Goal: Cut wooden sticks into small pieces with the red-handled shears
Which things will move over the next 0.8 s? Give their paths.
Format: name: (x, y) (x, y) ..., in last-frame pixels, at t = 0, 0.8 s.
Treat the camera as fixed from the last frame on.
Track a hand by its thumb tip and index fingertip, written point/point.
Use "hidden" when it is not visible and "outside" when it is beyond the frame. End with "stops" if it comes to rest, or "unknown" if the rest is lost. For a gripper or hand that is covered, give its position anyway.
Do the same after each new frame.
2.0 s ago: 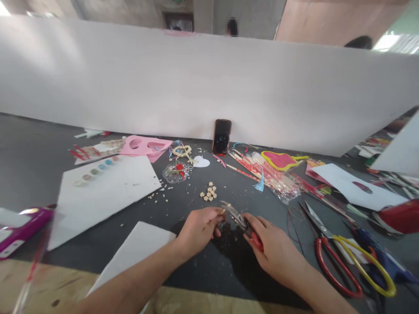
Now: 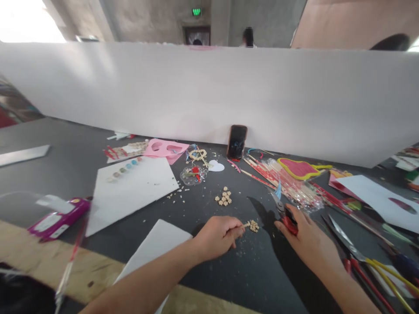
thin wooden stick: (244, 225) (230, 233)
left hand: (241, 229)/(242, 238) (230, 205)/(234, 202)

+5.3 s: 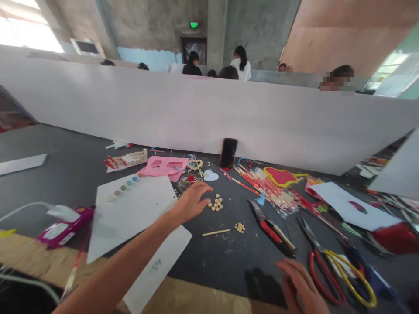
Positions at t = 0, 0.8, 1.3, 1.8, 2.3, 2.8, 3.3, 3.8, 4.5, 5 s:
red-handled shears: (270, 227) (264, 223) (283, 214) (261, 223) (254, 224) (251, 223) (251, 223) (249, 225) stops
thin wooden stick: (216, 232) (225, 234) (233, 213) (225, 203) (226, 202) (227, 204) (227, 204) (228, 205) (231, 211) (232, 212)
left hand: (209, 198)/(212, 191) (222, 230)/(221, 234) (237, 211)/(234, 218) (228, 203)/(225, 209) (227, 203)/(230, 206) (228, 206)/(230, 209) (228, 205)/(228, 208) (229, 208)/(230, 211) (233, 215)/(235, 219) (233, 216)/(235, 220)

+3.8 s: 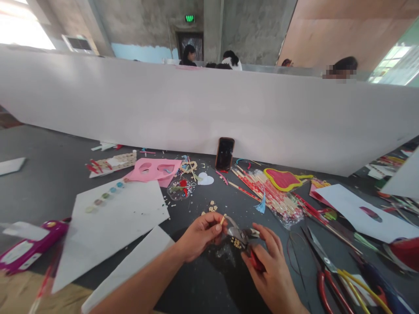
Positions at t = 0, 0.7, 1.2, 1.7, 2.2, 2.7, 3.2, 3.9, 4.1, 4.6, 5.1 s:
thin wooden stick: (221, 222) (226, 229) (227, 230) stops
left hand: (223, 225)/(224, 226) (227, 234)/(231, 237) (228, 235)/(231, 237) (229, 238)/(232, 241) (232, 238)/(232, 236) (232, 235)/(228, 241) (233, 237)/(230, 241) (232, 236)/(227, 242) (233, 237)/(227, 243) (234, 238)/(229, 236) (231, 236)/(228, 241)
right hand: (248, 253)/(247, 253) (245, 256)/(243, 231) (247, 257)/(242, 231) (244, 259)/(244, 238) (249, 256)/(248, 237) (251, 256)/(247, 232) (251, 258)/(248, 239) (253, 257)/(247, 232) (251, 258)/(247, 234) (253, 255)/(248, 236) (257, 256)/(248, 230)

